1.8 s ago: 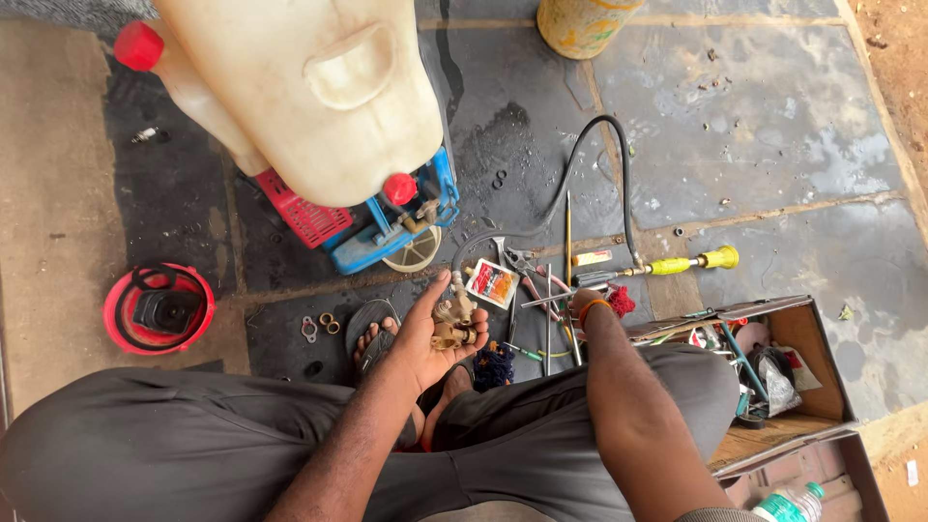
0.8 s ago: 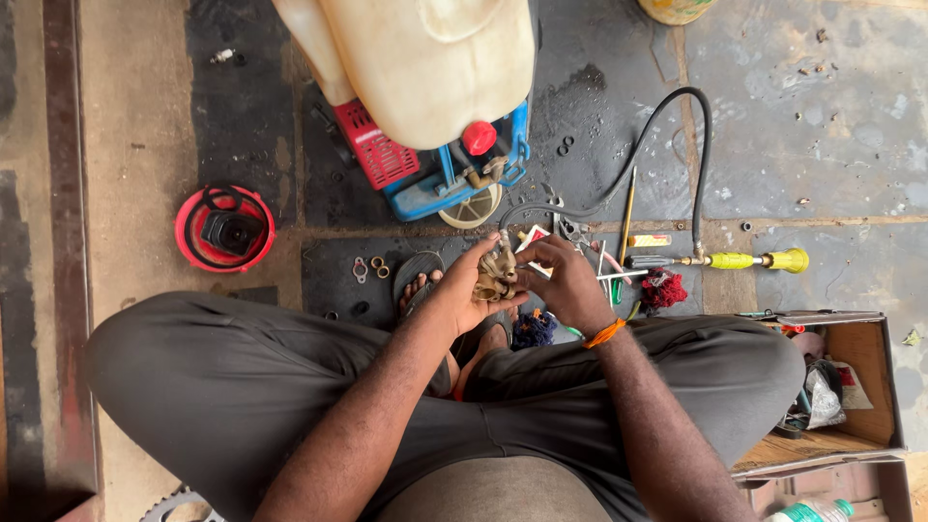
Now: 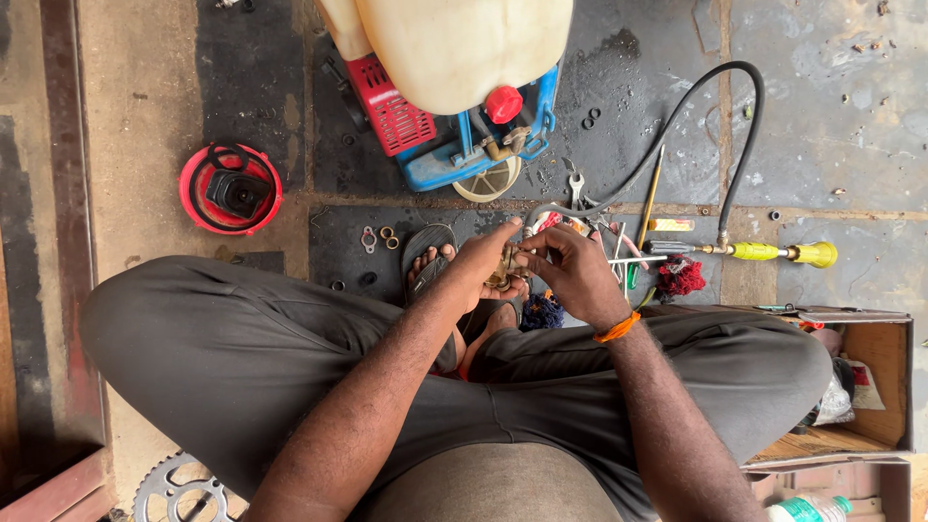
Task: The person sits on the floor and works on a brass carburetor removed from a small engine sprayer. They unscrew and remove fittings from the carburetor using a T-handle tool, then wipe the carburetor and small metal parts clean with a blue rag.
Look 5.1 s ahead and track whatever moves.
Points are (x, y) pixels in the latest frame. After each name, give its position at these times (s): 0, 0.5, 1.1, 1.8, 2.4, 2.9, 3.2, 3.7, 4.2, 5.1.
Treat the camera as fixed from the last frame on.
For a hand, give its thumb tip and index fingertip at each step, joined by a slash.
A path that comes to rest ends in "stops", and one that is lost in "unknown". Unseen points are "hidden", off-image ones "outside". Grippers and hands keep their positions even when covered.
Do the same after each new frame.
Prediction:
brass carburetor body: (503, 270) (505, 272) (505, 269) (510, 264) (496, 251) (493, 211) (489, 218) (479, 233) (370, 245) (355, 207)
small brass fitting: hidden hidden hidden (531, 239) (562, 259) (534, 302) (525, 301) (505, 299) hidden hidden
left hand: (516, 222)/(519, 256) (514, 228)/(520, 260) (514, 229)/(523, 264) (519, 217)/(542, 247) (497, 215)/(522, 229) (520, 191)/(533, 191) (515, 210)/(539, 199) (466, 219)/(513, 189) (320, 200)/(395, 188) (325, 170)/(357, 173)
right hand: (522, 264)/(524, 251) (523, 261)/(526, 249) (523, 264)/(525, 247) (562, 227)/(549, 242) (582, 242)/(569, 250) (538, 299)/(561, 297) (534, 301)/(556, 299) (513, 248)/(511, 242) (463, 240)/(455, 234) (405, 187)/(413, 201)

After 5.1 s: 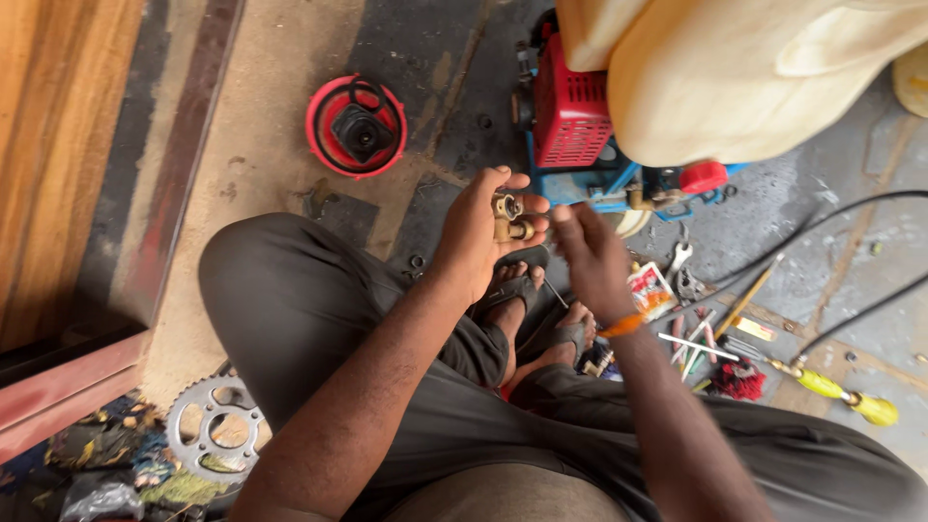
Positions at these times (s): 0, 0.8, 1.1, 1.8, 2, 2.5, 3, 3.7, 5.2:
brass carburetor body: (509, 219) (544, 268) (552, 271) (555, 281) (554, 282) (550, 289) (558, 285) (543, 274) (539, 256)
small black ring seal: hidden hidden hidden hidden hidden (556, 284) (562, 283) (646, 326) hidden
left hand: (501, 173)/(523, 184) (553, 237)/(564, 250) (560, 242)/(574, 256) (566, 253)/(582, 265) (564, 257)/(579, 266) (567, 254)/(581, 266) (566, 249)/(581, 258) (556, 234)/(572, 246) (544, 199)/(577, 224)
right hand: (560, 214)/(553, 226) (525, 284)/(557, 269) (534, 295)/(564, 282) (542, 304)/(570, 285) (541, 305)/(569, 294) (567, 300)/(571, 288) (550, 300)/(569, 287) (666, 328)/(634, 349) (578, 315)/(555, 267)

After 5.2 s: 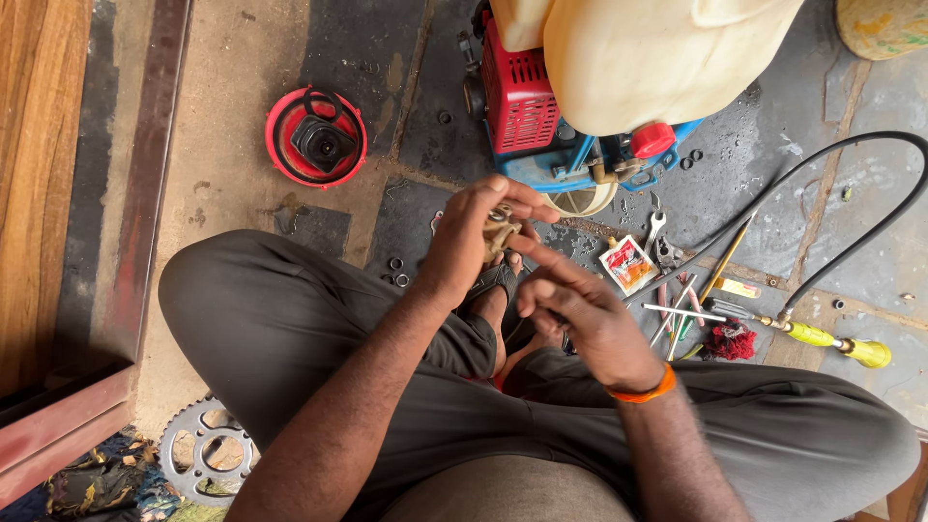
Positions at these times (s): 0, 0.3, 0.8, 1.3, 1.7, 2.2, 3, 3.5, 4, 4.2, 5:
brass carburetor body: (497, 236) (512, 246) (521, 253) (528, 264) (522, 255) (502, 254) (439, 217) (399, 194) (422, 183) (441, 198) (535, 235)
small black ring seal: hidden hidden hidden hidden hidden (540, 370) (519, 292) hidden hidden hidden (419, 227)
left hand: (494, 179)/(532, 201) (507, 203)/(552, 225) (514, 219)/(551, 246) (526, 229)/(547, 245) (520, 213)/(546, 236) (493, 189)/(518, 233) (545, 230)/(521, 236) (339, 129)/(403, 142) (387, 126)/(421, 143) (417, 140)/(445, 157) (545, 191)/(552, 200)
right hand: (542, 289)/(517, 246) (577, 315)/(513, 254) (599, 315)/(529, 264) (601, 297)/(530, 268) (617, 294)/(533, 271) (550, 323)/(508, 283) (529, 245)/(499, 247) (438, 236)/(433, 225) (543, 264)/(549, 248) (590, 315)/(599, 299) (573, 349)/(596, 344)

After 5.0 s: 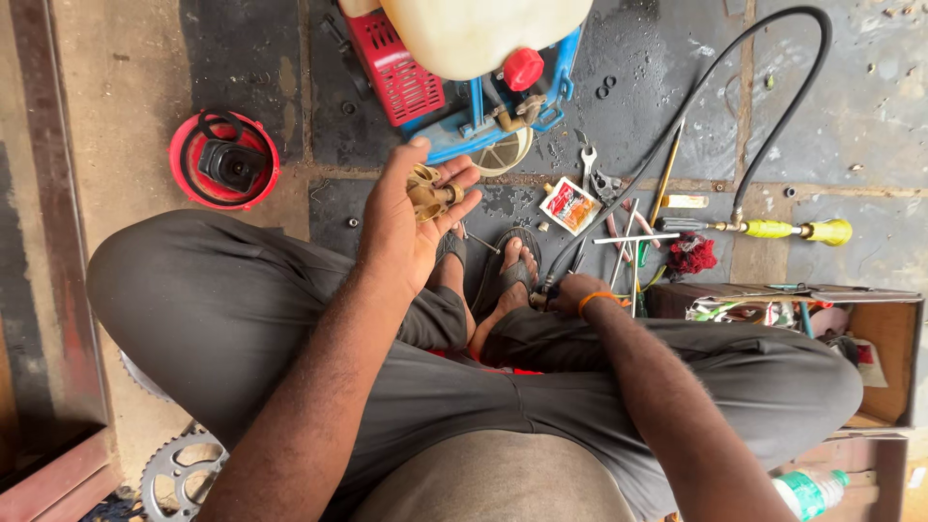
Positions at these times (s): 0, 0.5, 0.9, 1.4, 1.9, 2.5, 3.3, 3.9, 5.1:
brass carburetor body: (428, 193) (461, 207) (523, 238) (499, 224) (471, 216) (372, 164) (324, 134) (324, 117) (429, 185)
blue and orange rag: (551, 299) (575, 223) (541, 206) (562, 211) (491, 265) (579, 235) (682, 200) (658, 210) (605, 280)
left hand: (419, 145)/(437, 154) (444, 183)/(500, 186) (502, 219)/(520, 221) (480, 196)/(517, 200) (445, 189)/(474, 188) (338, 131)/(360, 148) (333, 128)/(305, 121) (333, 123)/(310, 106) (370, 158)/(424, 172)
right hand: (537, 303)/(561, 293) (580, 201)/(580, 180) (532, 212)/(542, 175) (570, 204)/(558, 189) (495, 260)/(484, 226) (612, 219)/(582, 193) (726, 186)/(698, 166) (695, 203)/(674, 177) (613, 261)/(609, 232)

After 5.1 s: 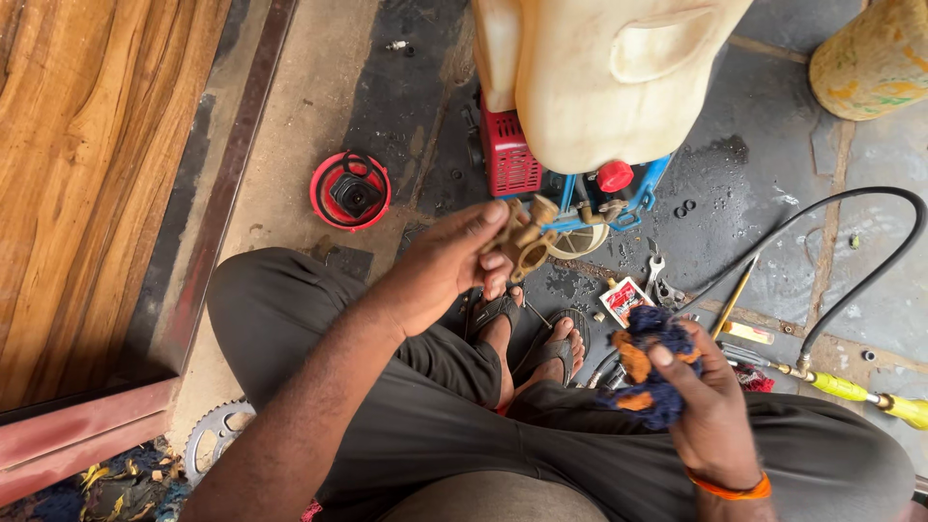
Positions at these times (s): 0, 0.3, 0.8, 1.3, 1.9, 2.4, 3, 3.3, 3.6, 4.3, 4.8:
brass carburetor body: (525, 239) (553, 277) (562, 300) (520, 266) (534, 292) (540, 306) (529, 302) (526, 300) (522, 287) (560, 305) (566, 313)
blue and orange rag: (651, 365) (642, 341) (559, 367) (618, 349) (551, 319) (546, 403) (564, 320) (532, 398) (575, 374) (553, 380) (583, 370)
left hand: (489, 208)/(523, 229) (525, 245)/(532, 284) (546, 281)/(546, 289) (498, 235)/(524, 266) (537, 267)/(525, 293) (553, 298)/(537, 291) (538, 292)/(527, 306) (539, 290)/(524, 289) (517, 254)/(530, 274) (565, 283)/(554, 297) (566, 301)/(564, 311)
right hand: (662, 353)/(663, 326) (621, 353)/(652, 318) (548, 366)/(549, 338) (644, 309)/(615, 309) (543, 345)/(542, 312) (555, 355)/(530, 336) (562, 345)/(550, 310) (540, 352)/(521, 328) (599, 340)/(582, 324) (561, 350)/(561, 325) (579, 360)/(604, 345)

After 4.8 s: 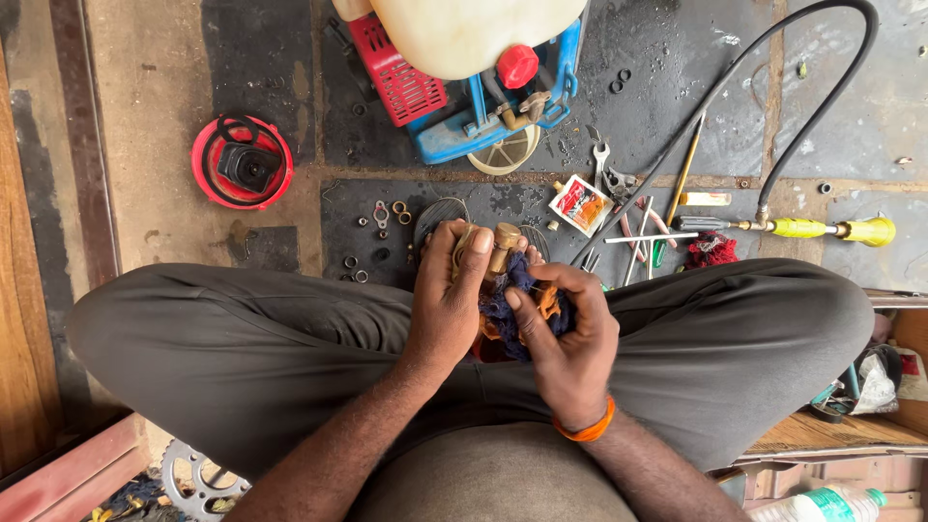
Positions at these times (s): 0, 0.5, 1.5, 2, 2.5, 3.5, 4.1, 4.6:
brass carburetor body: (490, 251) (486, 246) (489, 256) (459, 237) (481, 243) (453, 255) (452, 296) (507, 336)
blue and orange rag: (523, 307) (509, 344) (531, 359) (576, 303) (499, 274) (593, 289) (533, 292) (542, 237)
left hand: (484, 239)/(489, 248) (481, 230)/(487, 241) (493, 245)/(484, 240) (433, 199)/(473, 230) (463, 223)/(479, 255) (404, 206)/(476, 208) (407, 239)/(468, 190) (477, 256)/(502, 208)
right hand: (517, 297)/(540, 273) (523, 323)/(533, 290) (526, 310)/(516, 295) (607, 250)/(571, 238) (496, 300)/(482, 263) (619, 206)/(587, 218) (542, 233)/(532, 227) (532, 220)/(535, 217)

